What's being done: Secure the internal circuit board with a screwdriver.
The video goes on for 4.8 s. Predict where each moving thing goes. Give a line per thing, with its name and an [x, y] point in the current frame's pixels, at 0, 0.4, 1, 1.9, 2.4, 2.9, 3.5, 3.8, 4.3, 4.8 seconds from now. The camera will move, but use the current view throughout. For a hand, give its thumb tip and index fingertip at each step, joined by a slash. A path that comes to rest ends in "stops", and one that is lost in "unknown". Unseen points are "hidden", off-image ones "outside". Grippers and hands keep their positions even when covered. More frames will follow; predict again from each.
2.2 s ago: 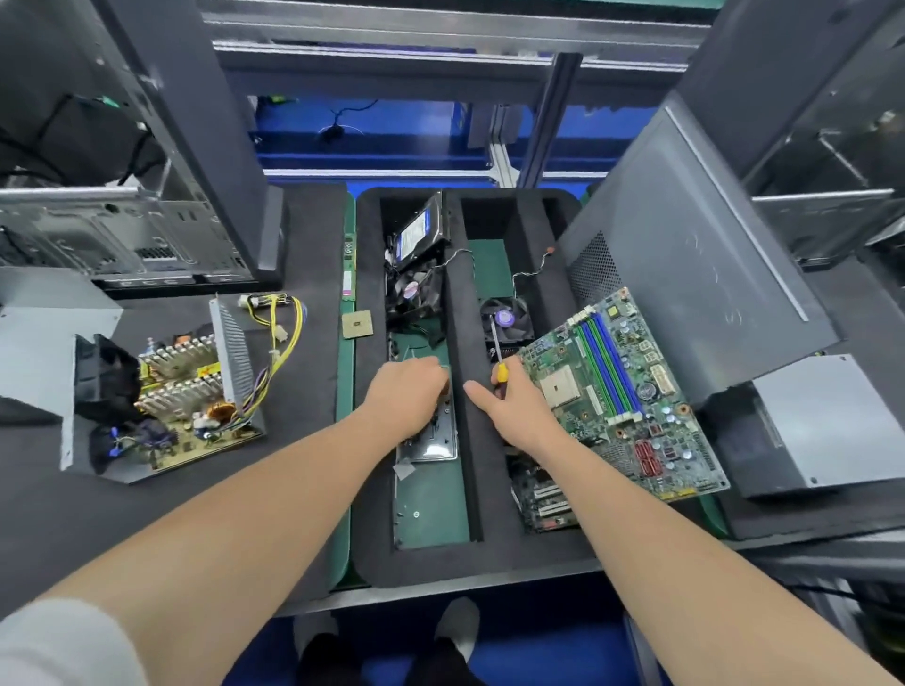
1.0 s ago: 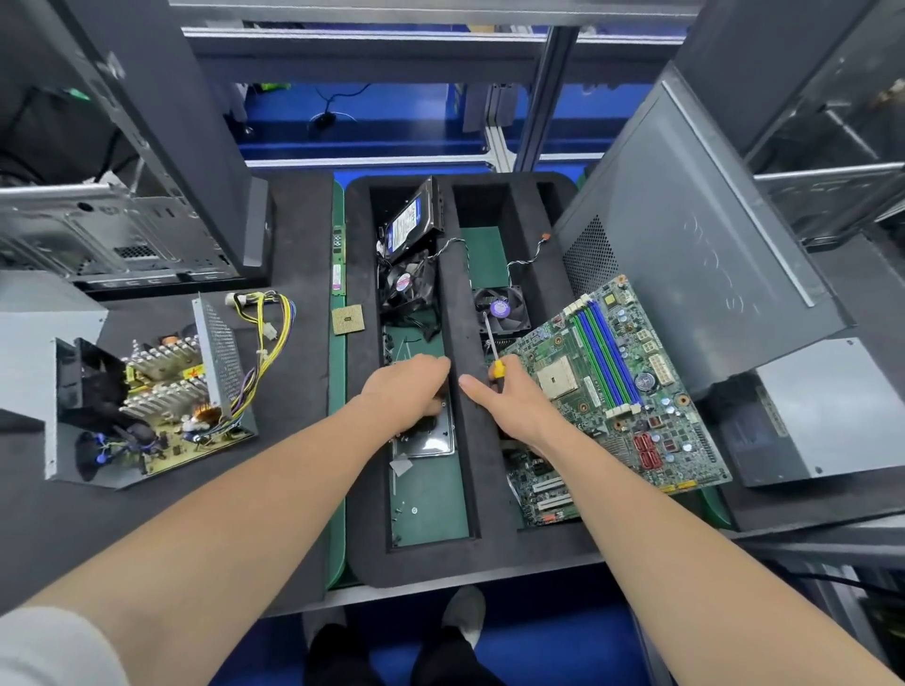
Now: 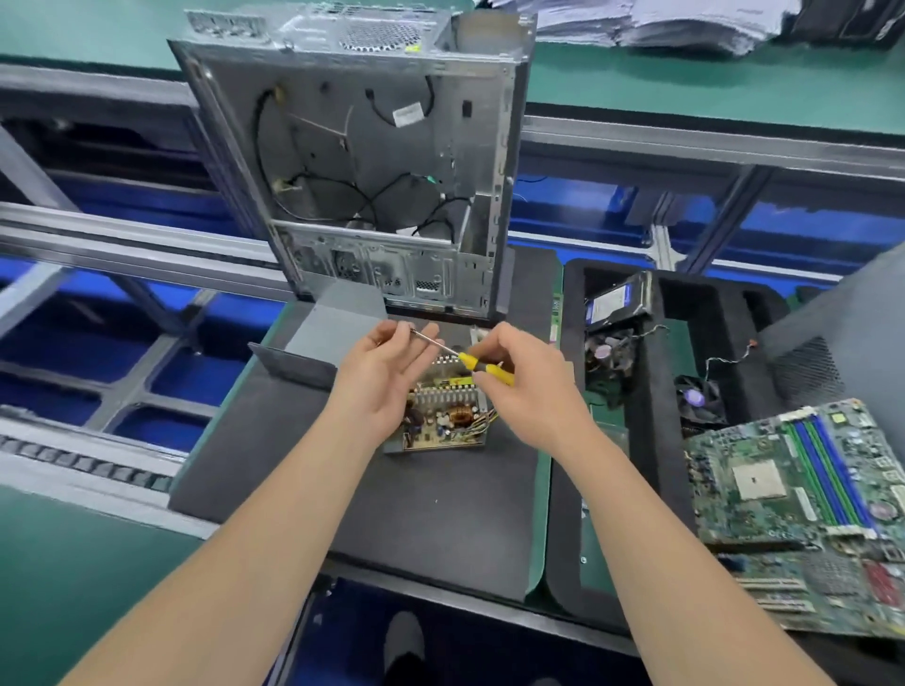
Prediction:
yellow and gray screwdriver: [470, 362] [459, 373] [477, 353] [487, 386] [440, 405] [418, 403] [411, 403] [409, 394] [398, 388] [396, 383]
small screw: [413, 331] [407, 347] [414, 354] hidden hidden hidden hidden hidden hidden hidden
left hand: [410, 330]/[404, 331] [403, 345]/[391, 344] [411, 353]/[417, 353] [413, 447]/[422, 379] [398, 430]/[415, 385] [394, 431]/[416, 384] [395, 432]/[407, 394] [396, 437]/[408, 399] [405, 433]/[409, 405] [404, 429]/[390, 421]
right hand: [479, 374]/[474, 360] [469, 387]/[462, 370] [480, 349]/[490, 344] [490, 385]/[495, 370] [432, 418]/[431, 406] [418, 413]/[411, 404] [411, 415]/[405, 404] [392, 412]/[399, 394] [382, 389]/[401, 376] [379, 392]/[398, 394]

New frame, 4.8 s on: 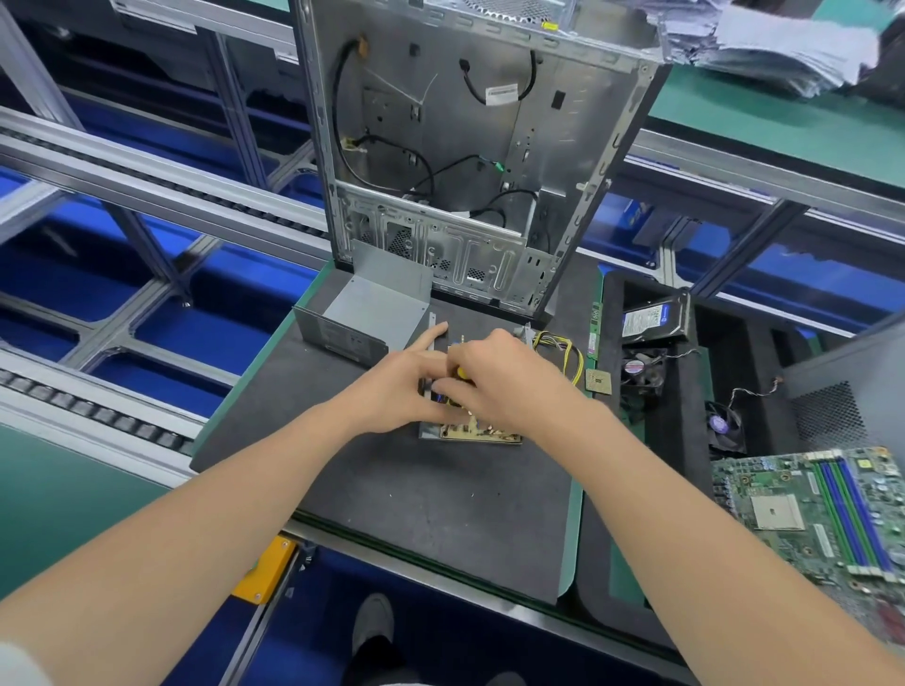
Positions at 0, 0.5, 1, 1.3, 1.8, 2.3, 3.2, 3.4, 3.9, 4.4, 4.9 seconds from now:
yellow and gray screwdriver: [461, 372] [462, 372] [464, 369] [462, 389] [462, 383] [536, 370] [705, 433] stops
left hand: [459, 420]/[446, 409] [461, 417]/[453, 411] [460, 420]/[469, 405] [455, 416]/[444, 411] [458, 414]/[457, 406] [464, 343]/[477, 354] [617, 461]/[625, 472] [623, 450]/[639, 460] [620, 472]/[631, 474] [637, 477]/[639, 472] [633, 485]/[645, 482]
right hand: [445, 379]/[459, 383] [439, 382]/[470, 381] [443, 369]/[475, 373] [440, 399]/[448, 393] [458, 394]/[451, 394] [554, 349]/[553, 353] [703, 457]/[708, 446] stops

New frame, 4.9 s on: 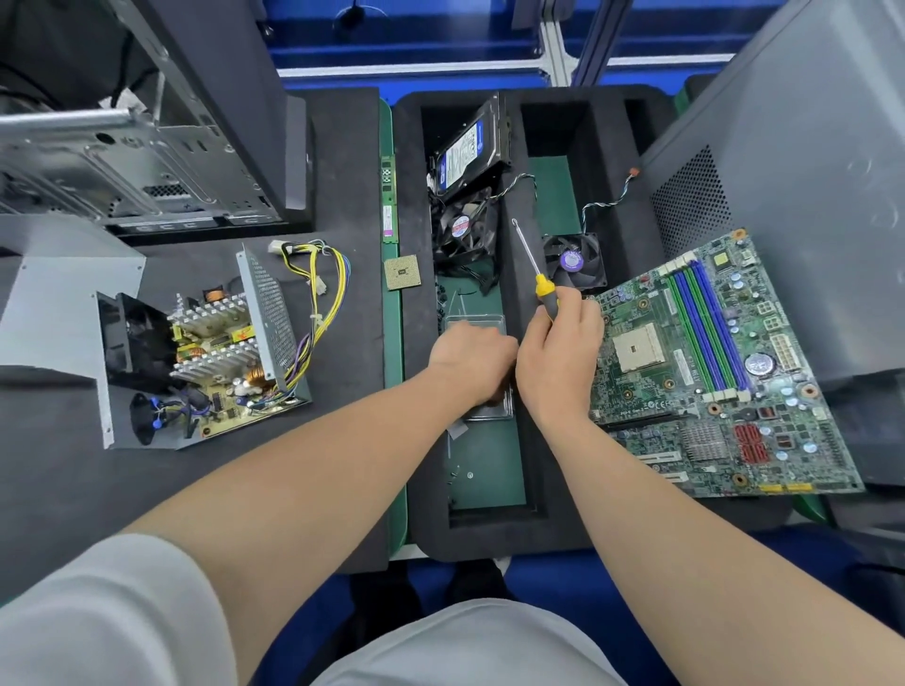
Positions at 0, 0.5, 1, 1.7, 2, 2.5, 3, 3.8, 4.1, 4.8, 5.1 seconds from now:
yellow and gray screwdriver: [544, 286] [542, 285] [277, 341] [185, 412] [199, 405] [217, 403] [237, 401] [275, 359] [355, 324] [369, 339] [337, 345]
open power supply with circuit board: [202, 356] [202, 356] [202, 356] [202, 356] [202, 356] [202, 356] [202, 356] [202, 356] [225, 353] [206, 367] [196, 375]
yellow wire bundle: [324, 297] [324, 297] [324, 297] [324, 297] [324, 297] [324, 297] [324, 297] [324, 297] [326, 287] [386, 363] [290, 316]
small screw: hidden [497, 325] [183, 306] [132, 373] [162, 377] [191, 374] [191, 383] [183, 348] [269, 293] [263, 307] [217, 313]
left hand: [489, 371]/[492, 368] [489, 335]/[485, 330] [189, 314]/[168, 333] [135, 366]/[111, 380] [163, 374]/[155, 371] [181, 374]/[214, 357] [196, 386]/[204, 380] [198, 378]/[203, 369] [323, 377]/[302, 353] [317, 408]/[300, 405] [271, 398]/[259, 391]
right hand: [545, 314]/[549, 303] [540, 305]/[547, 295] [300, 345]/[291, 337] [220, 431]/[183, 409] [227, 420]/[201, 395] [236, 417]/[220, 393] [259, 412]/[239, 390] [297, 371]/[282, 358] [374, 337]/[362, 325] [388, 352]/[375, 337] [357, 362]/[346, 345]

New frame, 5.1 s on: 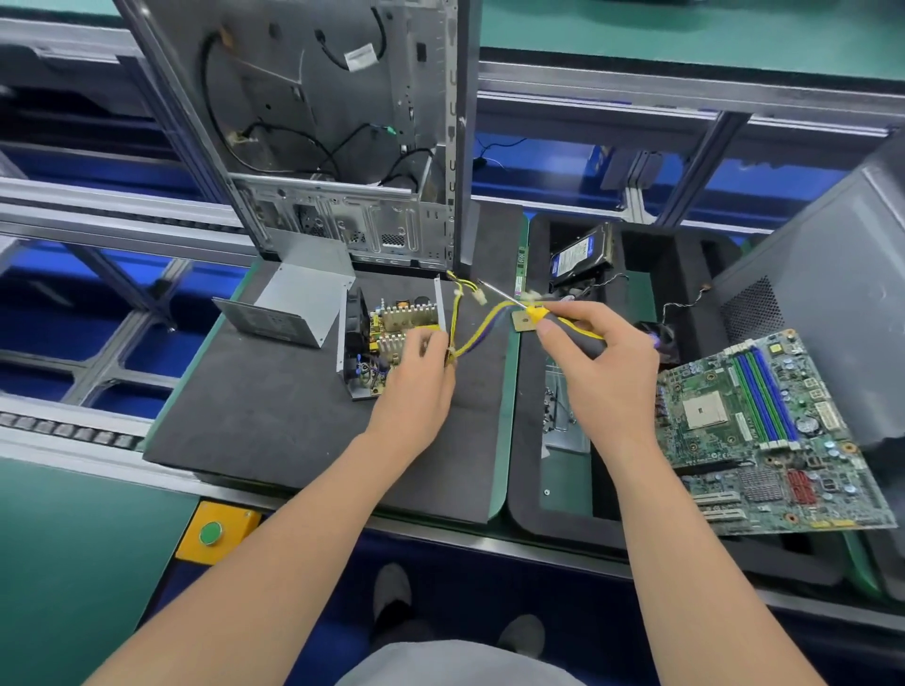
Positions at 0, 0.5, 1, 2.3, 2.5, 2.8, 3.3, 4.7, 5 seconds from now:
yellow and gray screwdriver: [539, 313] [522, 308] [506, 318] [482, 331] [483, 331] [483, 340] [474, 317] [442, 338] [443, 337]
yellow wire bundle: [470, 318] [442, 303] [436, 300] [431, 293] stops
small screw: [482, 283] [465, 279] [446, 293] [431, 307] [429, 308] [431, 325] [428, 340] hidden hidden
left hand: [451, 363]/[444, 357] [439, 343]/[425, 356] [426, 340]/[433, 324] [432, 322]/[434, 304] [429, 316]/[430, 309] [424, 327]/[431, 325] [428, 347]/[433, 341] [423, 362]/[454, 320] [423, 362]/[454, 320]
right hand: [546, 325]/[544, 313] [531, 317]/[530, 303] [513, 325]/[512, 314] [489, 336]/[488, 325] [489, 337]/[489, 326] [486, 343]/[488, 332] [484, 291]/[487, 306] [422, 342]/[432, 341] [422, 343]/[433, 341]

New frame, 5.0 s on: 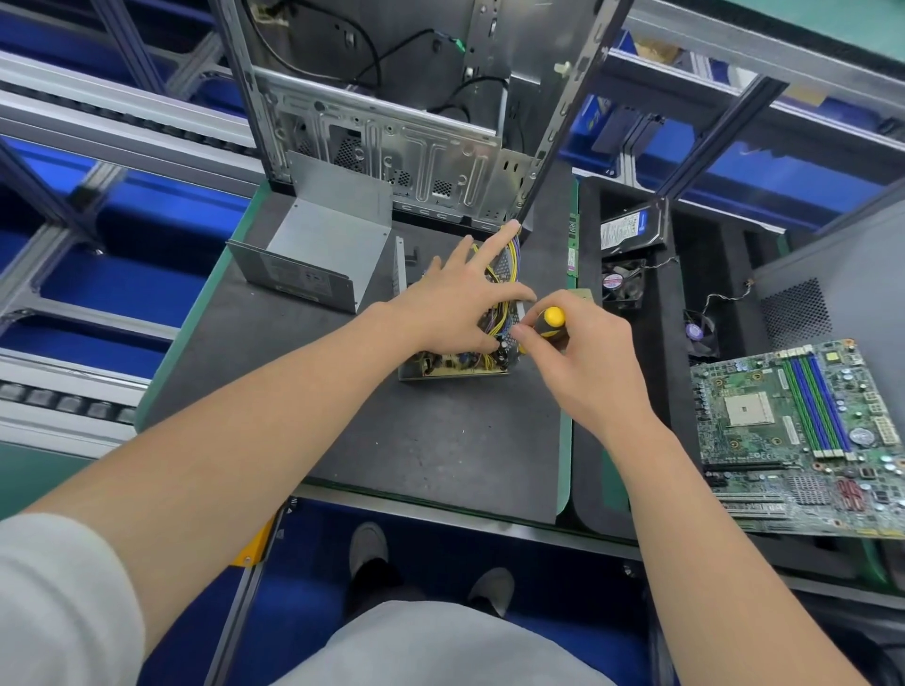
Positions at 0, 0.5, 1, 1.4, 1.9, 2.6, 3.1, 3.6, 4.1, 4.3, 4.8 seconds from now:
yellow and gray screwdriver: [543, 325] [547, 326] [538, 318] [537, 324] [536, 311] [531, 314] [532, 330] [528, 332] [528, 332] [527, 333] [527, 339]
left hand: [492, 345]/[532, 299] [493, 345]/[532, 299] [499, 352]/[530, 304] [525, 353]/[519, 317] [522, 352]/[525, 318] [519, 354]/[531, 316] [521, 346]/[525, 309] [521, 343]/[522, 316] [509, 332]/[514, 312] [507, 338]/[512, 312] [490, 339]/[503, 348]
right hand: [517, 329]/[529, 328] [519, 332]/[532, 328] [505, 314]/[538, 319] [496, 309]/[531, 322] [498, 298]/[527, 313] [509, 312]/[536, 314] [526, 296]/[541, 309] [512, 311]/[525, 316] [524, 331]/[519, 325] [529, 337]/[519, 330] [538, 343]/[519, 338]

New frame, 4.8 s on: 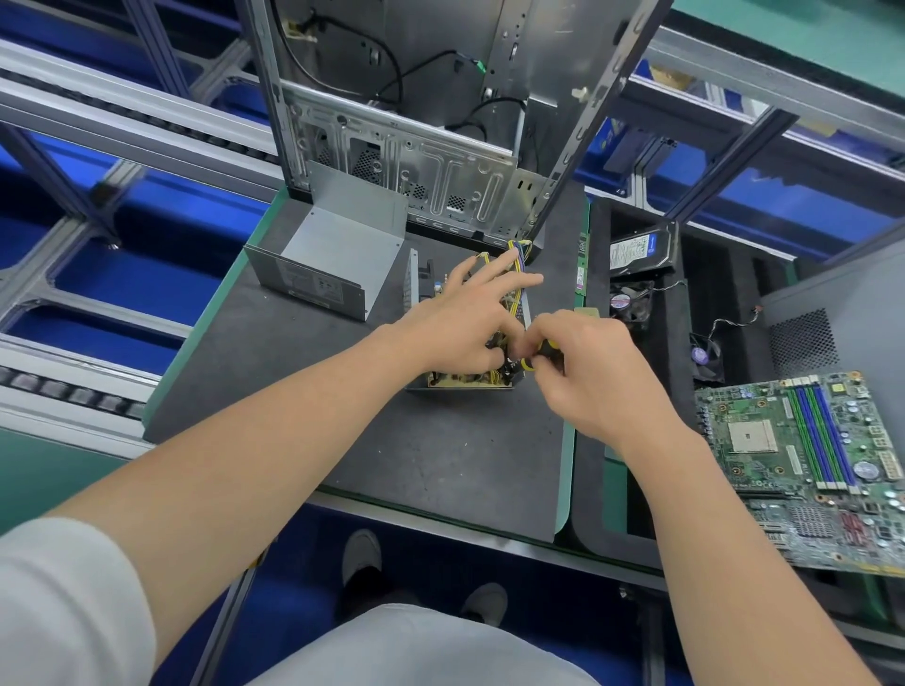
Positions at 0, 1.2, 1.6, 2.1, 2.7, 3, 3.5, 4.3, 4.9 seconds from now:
yellow and gray screwdriver: [534, 356] [539, 345] [528, 340] [541, 339] [541, 339] [535, 328] [558, 329] [560, 344] [640, 383]
yellow wire bundle: [516, 286] [516, 286] [516, 286] [516, 286] [516, 286] [516, 286] [516, 286] [521, 281] [595, 361]
left hand: [497, 354]/[509, 363] [500, 357]/[498, 366] [502, 355]/[487, 362] [517, 382]/[498, 373] [525, 373]/[512, 361] [520, 371]/[510, 347] [496, 284]/[500, 266] [505, 283]/[497, 264] [511, 382]/[526, 362]
right hand: [545, 361]/[526, 355] [525, 350]/[521, 345] [501, 335]/[524, 339] [516, 338]/[540, 336] [524, 345]/[531, 327] [514, 335]/[526, 321] [535, 317]/[553, 306] [518, 295]/[517, 292] [576, 371]/[574, 371]

